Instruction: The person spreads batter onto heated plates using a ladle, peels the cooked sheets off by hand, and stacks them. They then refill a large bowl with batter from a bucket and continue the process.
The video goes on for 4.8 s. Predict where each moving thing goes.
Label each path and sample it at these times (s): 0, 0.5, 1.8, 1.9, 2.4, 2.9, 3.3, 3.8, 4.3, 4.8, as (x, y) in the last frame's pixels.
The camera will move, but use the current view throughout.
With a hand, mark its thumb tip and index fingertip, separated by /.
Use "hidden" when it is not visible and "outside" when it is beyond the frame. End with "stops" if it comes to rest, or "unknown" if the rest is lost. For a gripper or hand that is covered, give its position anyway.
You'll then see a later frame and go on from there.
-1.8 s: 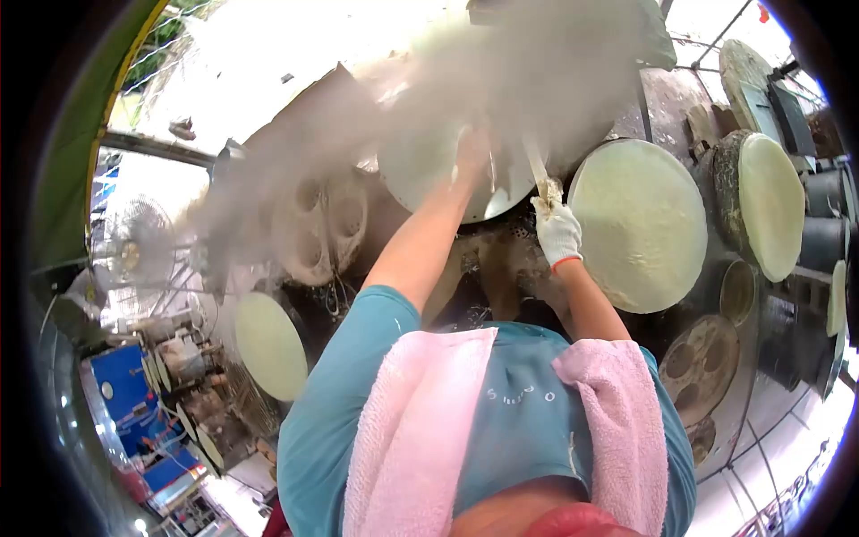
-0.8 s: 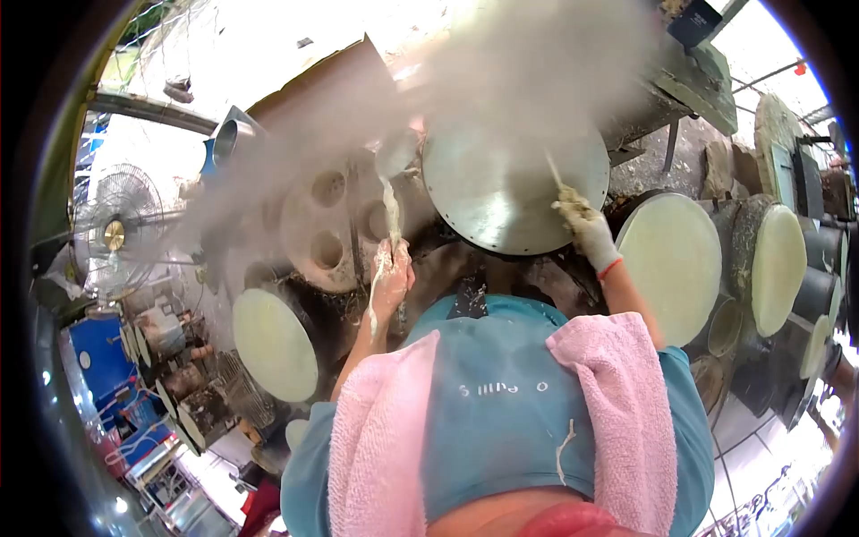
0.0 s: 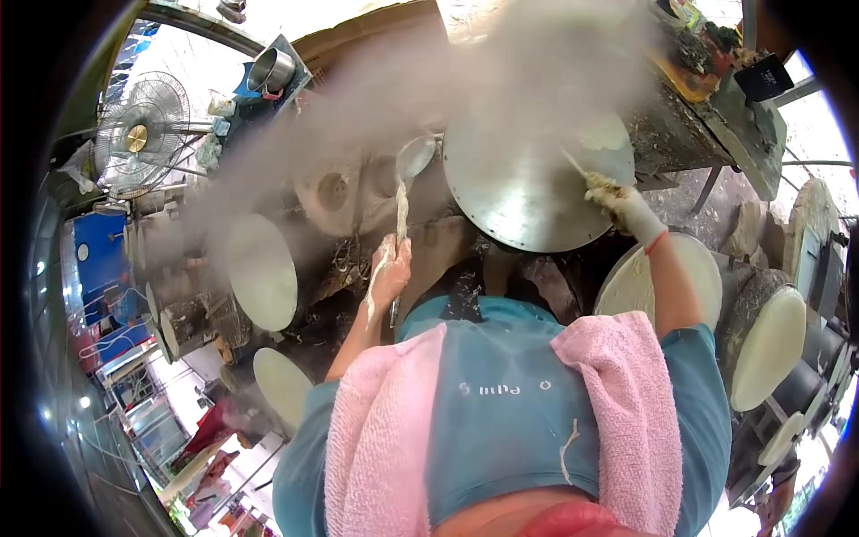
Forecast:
batter-coated metal ladle: (403, 204) (402, 160) (323, 217) (320, 225) (366, 244) (419, 255) (419, 241) (452, 244) (487, 173) (506, 174)
long flat wooden spreading stick: (582, 172) (581, 187) (485, 247) (493, 250) (547, 260) (564, 263) (635, 187) (583, 257) (612, 256) (539, 255)
left hand: (406, 241)/(405, 249) (403, 187)/(395, 189) (325, 253)/(324, 247) (322, 258)/(321, 256) (373, 282)/(375, 288) (420, 293)/(420, 298) (419, 295)/(419, 298) (448, 283)/(450, 286) (492, 177)/(489, 190) (505, 182)/(504, 191)
right hand: (598, 191)/(593, 179) (605, 211)/(596, 196) (482, 238)/(487, 242) (492, 242)/(488, 244) (544, 265)/(541, 264) (568, 281)/(582, 266) (625, 169)/(624, 169) (581, 282)/(580, 273) (608, 272)/(608, 258) (528, 285)/(532, 273)

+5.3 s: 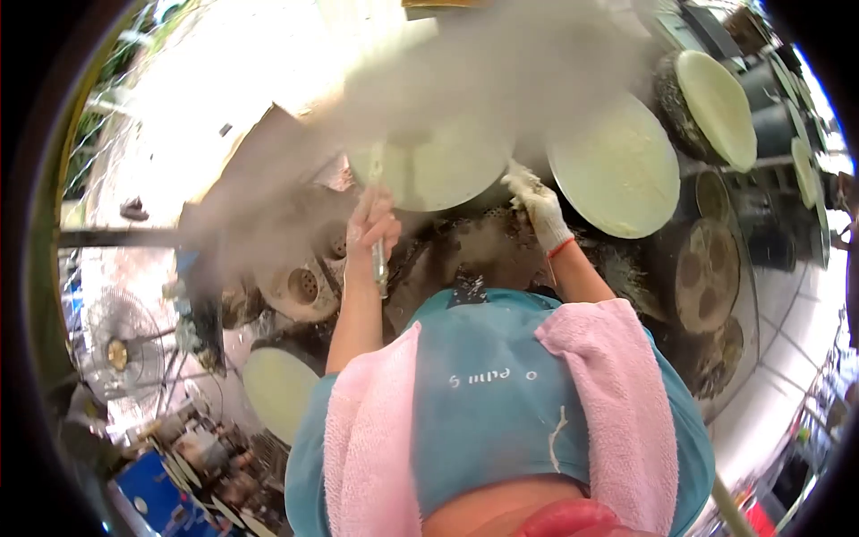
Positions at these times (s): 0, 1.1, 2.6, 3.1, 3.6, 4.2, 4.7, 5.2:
batter-coated metal ladle: (377, 175) (562, 132) (650, 108) (670, 149) (617, 122) (564, 105) (520, 151) (519, 183)
long flat wooden spreading stick: (513, 166) (683, 180) (707, 125) (730, 155) (657, 200) (638, 171) (671, 176) (638, 168)
round pale cooked sheet: (613, 164) (607, 171) (720, 108) (718, 117) stops
left hand: (374, 198)/(384, 190) (536, 148)/(552, 142) (643, 121)/(654, 138) (674, 159)/(666, 172) (614, 145)/(603, 127) (551, 143)/(556, 130) (537, 189)/(531, 187) (532, 220)/(525, 223)
right hand: (511, 185)/(506, 186) (669, 182)/(676, 175) (712, 126)/(711, 117) (723, 165)/(727, 153) (648, 234)/(653, 232) (638, 193)/(641, 188) (667, 197)/(664, 189) (655, 190)/(648, 184)

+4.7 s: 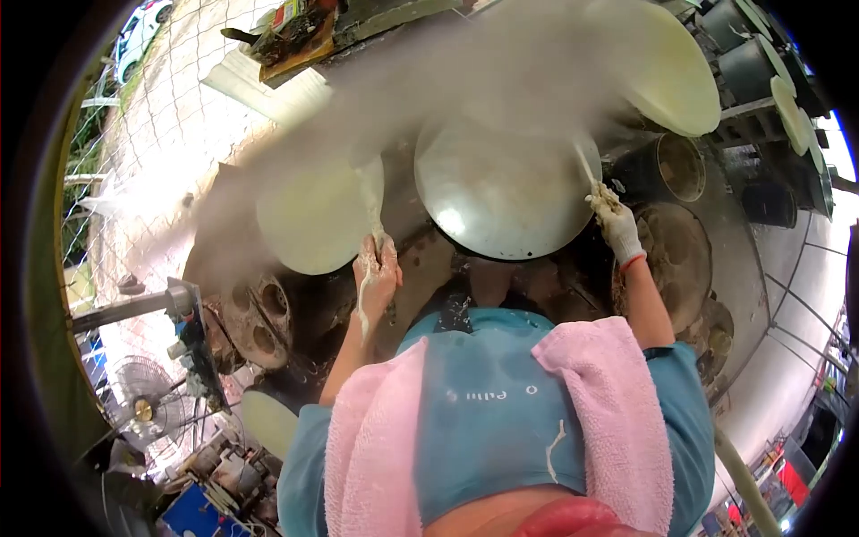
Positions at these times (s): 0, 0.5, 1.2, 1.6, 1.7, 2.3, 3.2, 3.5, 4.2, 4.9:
batter-coated metal ladle: (372, 215) (380, 246) (409, 190) (437, 271) (459, 284) (356, 294) (433, 306) (433, 289) (465, 283) (464, 252)
long flat wooden spreading stick: (589, 175) (548, 173) (575, 156) (552, 236) (569, 246) (510, 273) (587, 246) (608, 198) (589, 249) (580, 262)
left hand: (396, 250)/(394, 246) (399, 282)/(394, 285) (412, 219)/(402, 220) (426, 309)/(419, 312) (440, 319)/(434, 318) (364, 328)/(364, 324) (448, 348)/(445, 346) (450, 345)/(447, 338) (481, 326)/(478, 330) (477, 253)/(475, 265)
right hand: (584, 203)/(583, 192) (571, 196)/(565, 188) (587, 176)/(578, 163) (597, 253)/(586, 241) (584, 284)/(578, 268) (506, 263)/(505, 266) (584, 245)/(583, 243) (599, 203)/(605, 188) (595, 266)/(590, 261) (593, 286)/(589, 269)

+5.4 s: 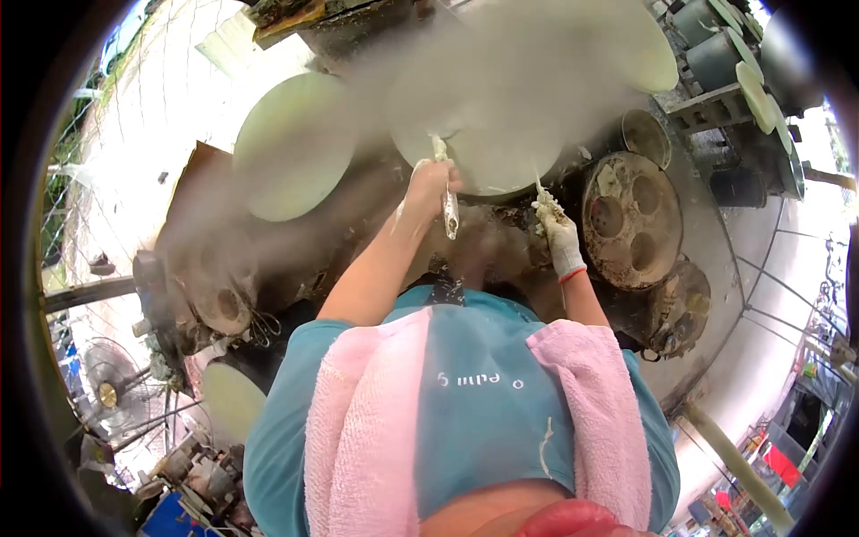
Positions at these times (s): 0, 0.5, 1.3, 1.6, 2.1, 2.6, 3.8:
batter-coated metal ladle: (440, 150) (417, 222) (450, 525) (462, 490) (474, 490) (474, 490) hidden
long flat wooden spreading stick: (538, 185) (538, 184) (394, 469) (445, 503) (461, 500) (482, 508) hidden
left hand: (451, 161)/(452, 165) (408, 242)/(431, 235) (457, 518)/(461, 511) (469, 491)/(471, 488) (509, 460)/(509, 457) (630, 421)/(628, 420) (641, 491)/(640, 488)
right hand: (529, 212)/(528, 203) (549, 210)/(544, 204) (440, 443)/(422, 433) (453, 489)/(441, 479) (470, 486)/(457, 481) (502, 499)/(491, 499) outside

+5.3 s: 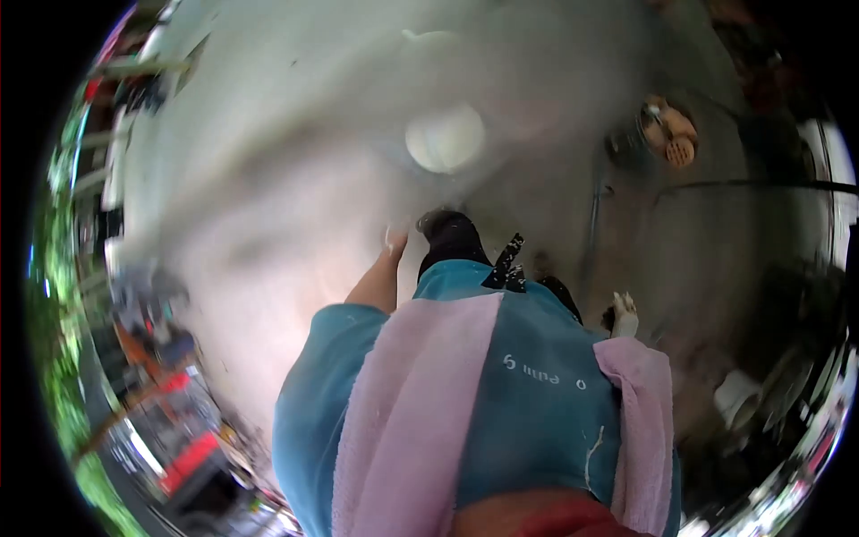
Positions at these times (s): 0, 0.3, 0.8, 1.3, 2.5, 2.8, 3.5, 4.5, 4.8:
white plastic batter bucket with handle: (444, 138) (444, 138) (464, 167) (487, 310) (440, 522) (454, 532) outside outside outside
left hand: (410, 227)/(398, 223) (436, 123)/(446, 132) (457, 165)/(469, 156) (473, 358)/(484, 355) (441, 530)/(444, 530) (449, 536)/outside outside outside outside
right hand: (619, 294)/(619, 294) (490, 433)/(494, 435) (350, 391)/(358, 395) (300, 364)/(303, 366) (327, 509)/(326, 507) (333, 534)/(330, 532) outside outside outside

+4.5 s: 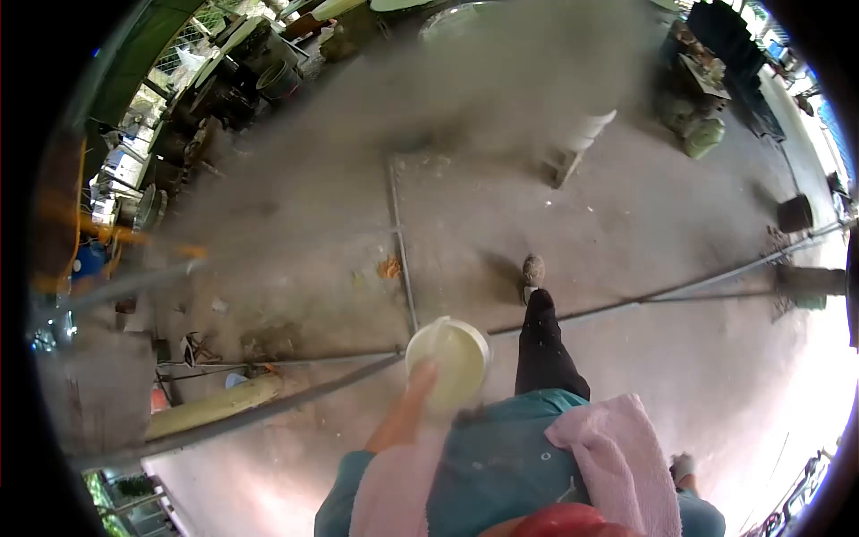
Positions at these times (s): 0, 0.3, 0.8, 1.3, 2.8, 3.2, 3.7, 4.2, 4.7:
white plastic batter bucket with handle: (447, 362) (484, 220) (505, 48) (508, 8) outside outside outside outside outside
left hand: (433, 364)/(433, 371) (483, 249)/(478, 258) (498, 4)/(490, 7) outside outside outside outside outside outside
right hand: (667, 453)/(668, 452) (613, 248)/(613, 253) (562, 97)/(542, 101) (554, 21)/(560, 29) outside outside outside outside outside

